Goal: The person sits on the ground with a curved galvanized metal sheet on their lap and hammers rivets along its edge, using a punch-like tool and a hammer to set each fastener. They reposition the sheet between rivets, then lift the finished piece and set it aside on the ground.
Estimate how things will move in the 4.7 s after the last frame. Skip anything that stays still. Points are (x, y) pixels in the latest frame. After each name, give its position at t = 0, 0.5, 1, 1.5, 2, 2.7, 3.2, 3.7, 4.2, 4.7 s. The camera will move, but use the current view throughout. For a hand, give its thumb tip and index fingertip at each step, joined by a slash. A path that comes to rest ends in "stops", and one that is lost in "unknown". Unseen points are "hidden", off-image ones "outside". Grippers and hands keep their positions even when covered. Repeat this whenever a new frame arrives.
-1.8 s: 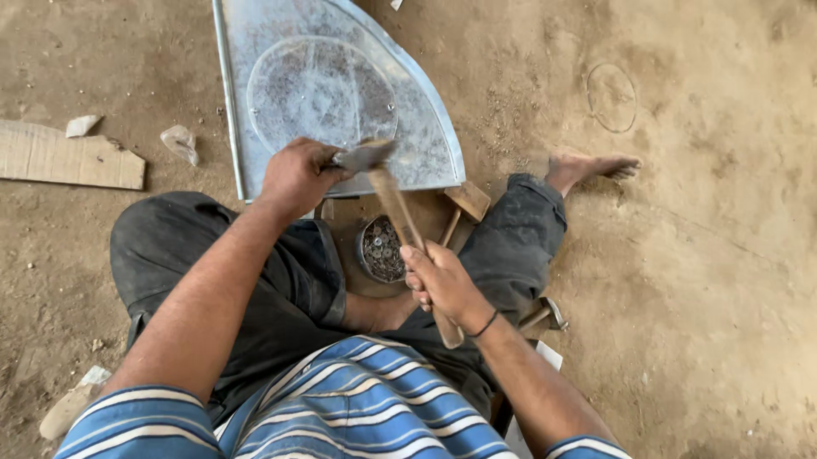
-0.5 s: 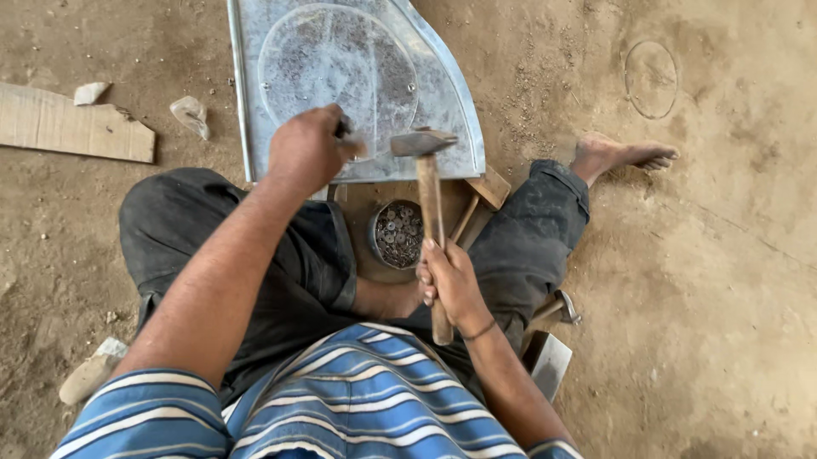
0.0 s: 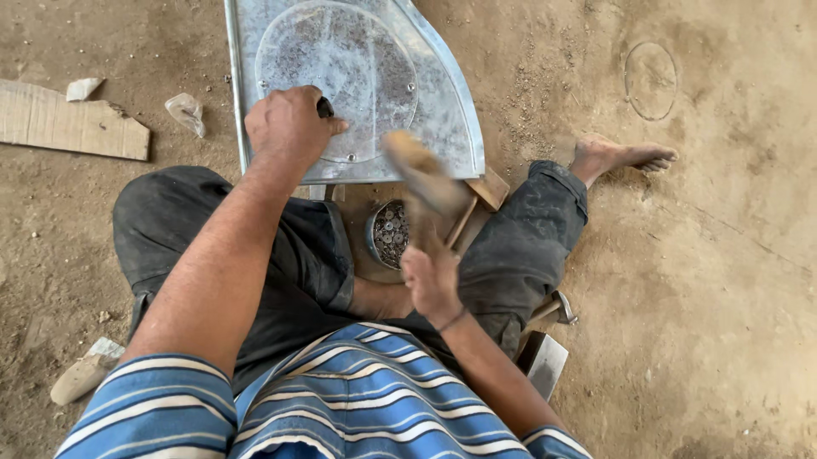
quarter-circle galvanized metal sheet: (342, 77) (342, 70) (342, 77) (343, 76) (343, 77) (345, 74) (349, 77) (360, 100) (359, 109) (358, 108)
steel hammer with wooden handle: (425, 210) (392, 193) (391, 182) (400, 206) (384, 199) (397, 206) (471, 254) (449, 267) (443, 229) (443, 229)
short steel punch: (324, 108) (325, 105) (327, 106) (328, 107) (326, 107) (327, 107) (333, 121) (335, 127) stops
left hand: (347, 128)/(317, 110) (346, 128)/(317, 111) (336, 125)/(324, 108) (347, 130)/(319, 116) (347, 126)/(324, 116) (347, 128)/(320, 115) (364, 152)/(321, 114) (370, 150)/(323, 114) (365, 135)/(323, 116) (366, 130)/(324, 109)
right hand: (416, 239)/(407, 257) (405, 234)/(410, 252) (414, 230)/(424, 240) (410, 243)/(411, 263) (411, 239)/(422, 244) (410, 240)/(408, 257) (454, 287)/(455, 295) (435, 262)/(447, 260) (398, 250)/(399, 250) (399, 242)/(392, 228)

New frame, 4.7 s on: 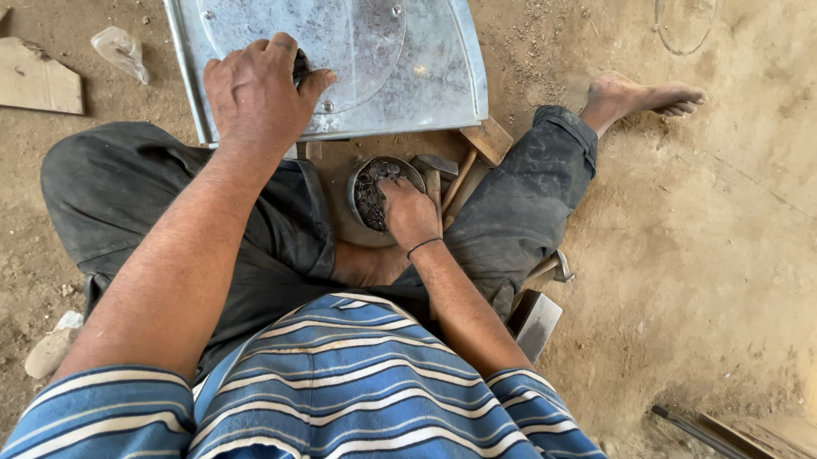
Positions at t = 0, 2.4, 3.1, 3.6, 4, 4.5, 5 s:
quarter-circle galvanized metal sheet: (325, 38) (277, 40) (305, 9) (283, 17) (283, 19) outside outside
short steel punch: (301, 68) outside (191, 93) (276, 173) (276, 125) (276, 32) (304, 5)
small metal rivet: hidden (407, 234) (374, 194) hidden hidden hidden (320, 87)
left hand: (341, 67)/(287, 40) outside (219, 87)/(201, 99) (308, 165)/(312, 184) (264, 153)/(288, 111) (264, 47)/(283, 16) (260, 14)/outside
right hand: (388, 198)/(380, 183) (414, 230)/(421, 224) (386, 204)/(393, 205) (421, 134)/(428, 125) (384, 227)/(384, 224) (323, 107)/(326, 102) (327, 96)/(331, 78)

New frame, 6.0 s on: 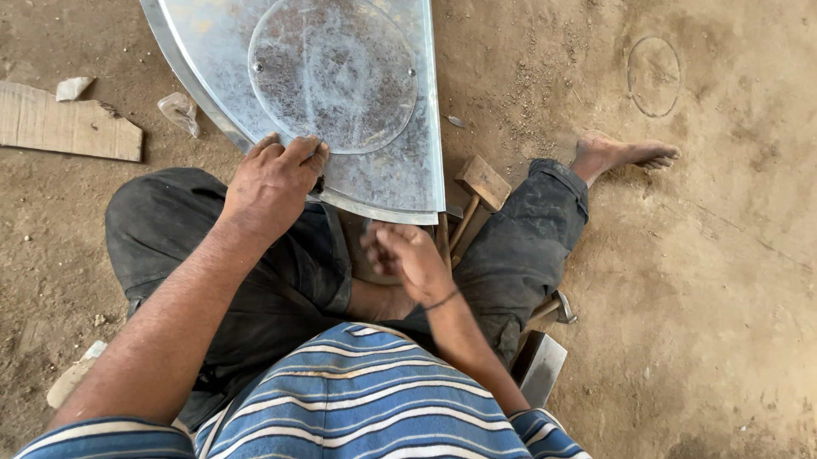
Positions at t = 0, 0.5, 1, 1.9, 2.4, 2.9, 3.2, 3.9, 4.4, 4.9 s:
quarter-circle galvanized metal sheet: (325, 83) (324, 76) (319, 91) (316, 82) (318, 79) (337, 57) (331, 56) (323, 31) (321, 32) (318, 64)
steel hammer with wooden handle: (443, 240) (465, 265) (429, 203) (395, 197) (386, 204) (416, 173) (383, 183) (395, 169) (393, 168) (376, 202)
short steel punch: (318, 185) (321, 182) (324, 182) (326, 182) (326, 175) (334, 117) (330, 121) (338, 107) (340, 109) (333, 151)
left hand: (300, 170)/(325, 145) (299, 173)/(322, 144) (302, 176)/(322, 145) (305, 175)/(323, 143) (302, 172)/(325, 141) (303, 123)/(324, 102) (303, 124)/(320, 111) (309, 118)/(322, 98) (314, 116)/(324, 98) (305, 158)/(315, 153)
right hand: (384, 238)/(376, 235) (456, 263)/(455, 262) (429, 243)/(412, 250) (399, 221)/(392, 239) (391, 219)/(386, 238) (418, 201)/(407, 214) (394, 226)/(401, 194) (312, 132)/(319, 122) (335, 133)/(337, 117) (420, 238)/(386, 236)

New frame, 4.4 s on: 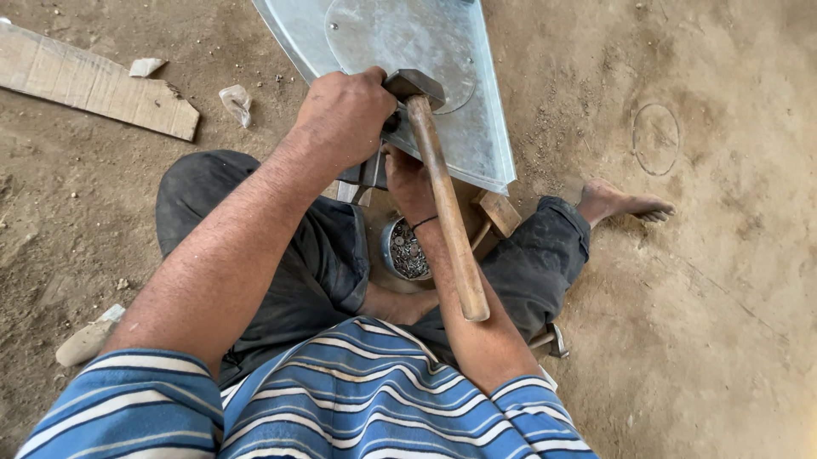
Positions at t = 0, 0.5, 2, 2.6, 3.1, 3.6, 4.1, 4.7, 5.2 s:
quarter-circle galvanized metal sheet: (396, 54) (387, 79) (383, 93) (385, 95) (385, 95) (385, 95) (379, 116) (415, 109) (414, 105)
steel hammer with wooden handle: (437, 179) (416, 207) (422, 212) (441, 248) (418, 284) (429, 282) (378, 276) (386, 284) (386, 284)
short steel punch: (391, 122) (375, 159) (365, 182) (348, 204) (315, 158) (349, 170) (328, 200) (339, 125) (338, 121)
left hand: (366, 124)/(377, 111) (350, 161)/(359, 158) (345, 176)/(367, 146) (364, 207)/(343, 185) (330, 165)/(321, 131) (359, 171)/(349, 157) (346, 180)/(349, 191) (368, 126)/(371, 135) (369, 122)/(372, 130)
right hand: (380, 143)/(384, 129) (447, 247)/(413, 242) (423, 249)/(416, 253) (420, 293)/(428, 294) (418, 349)/(435, 338) (425, 343)/(441, 330) (396, 306)/(404, 299) (370, 198)/(389, 161) (383, 143)/(382, 120)

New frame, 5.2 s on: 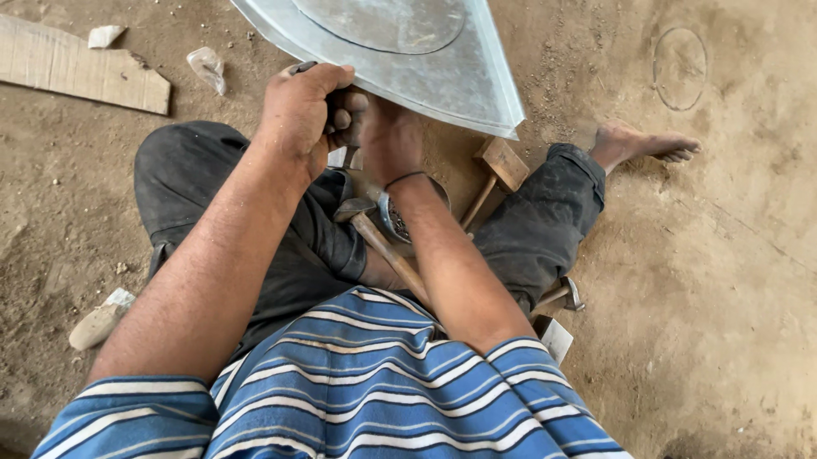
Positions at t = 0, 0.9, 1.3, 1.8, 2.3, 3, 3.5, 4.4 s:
quarter-circle galvanized metal sheet: (389, 41) (386, 64) (396, 33) (395, 39) (356, 58) (353, 49) (355, 59) (355, 52)
steel hammer with wooden handle: (383, 247) (383, 247) (383, 247) (383, 247) (383, 247) (386, 245) (437, 186) (421, 143)
short steel punch: (308, 69) (311, 96) (305, 57) (315, 73) (313, 147) hidden hidden hidden
left hand: (343, 66)/(347, 77) (345, 91)/(346, 99) (344, 56)/(349, 68) (349, 79)/(353, 89) (342, 140)/(347, 146) (312, 123)/(345, 97) (319, 124)/(350, 106) (317, 122)/(350, 104)
right hand: (364, 92)/(360, 65) (385, 152)/(388, 137) (357, 74)/(352, 44) (381, 122)/(391, 113) (409, 168)/(396, 167) (402, 278)/(412, 274) (446, 215)/(433, 215) (420, 172)/(415, 184)

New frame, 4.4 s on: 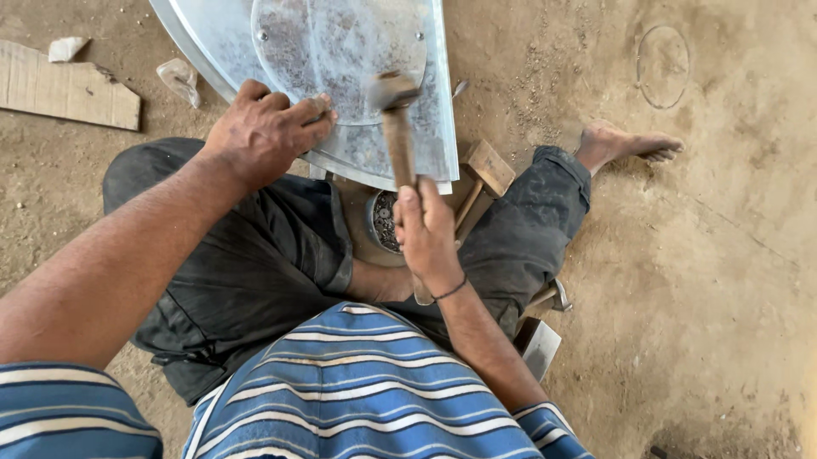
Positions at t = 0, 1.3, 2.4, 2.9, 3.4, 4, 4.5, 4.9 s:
quarter-circle galvanized metal sheet: (332, 64) (333, 65) (326, 57) (325, 48) (322, 39) stops
steel hammer with wooden handle: (402, 159) (430, 218) (400, 159) (427, 190) (470, 221) (657, 288) (676, 261) (411, 192)
short steel punch: hidden (288, 120) hidden (307, 148) (306, 106) (356, 83) (344, 69) (362, 96)
left hand: (296, 135)/(330, 116) (284, 104)/(326, 84) (289, 128)/(327, 108) (285, 140)/(321, 110) (310, 109)/(321, 97) (370, 102)/(367, 79) (368, 85)/(368, 62) (370, 102)/(369, 84)
right hand: (403, 186)/(399, 197) (420, 244)/(416, 242) (399, 178)/(397, 191) (430, 204)/(418, 212) (442, 262)/(437, 264) (801, 387)/(732, 320) (721, 254)/(650, 249) (404, 215)/(412, 233)

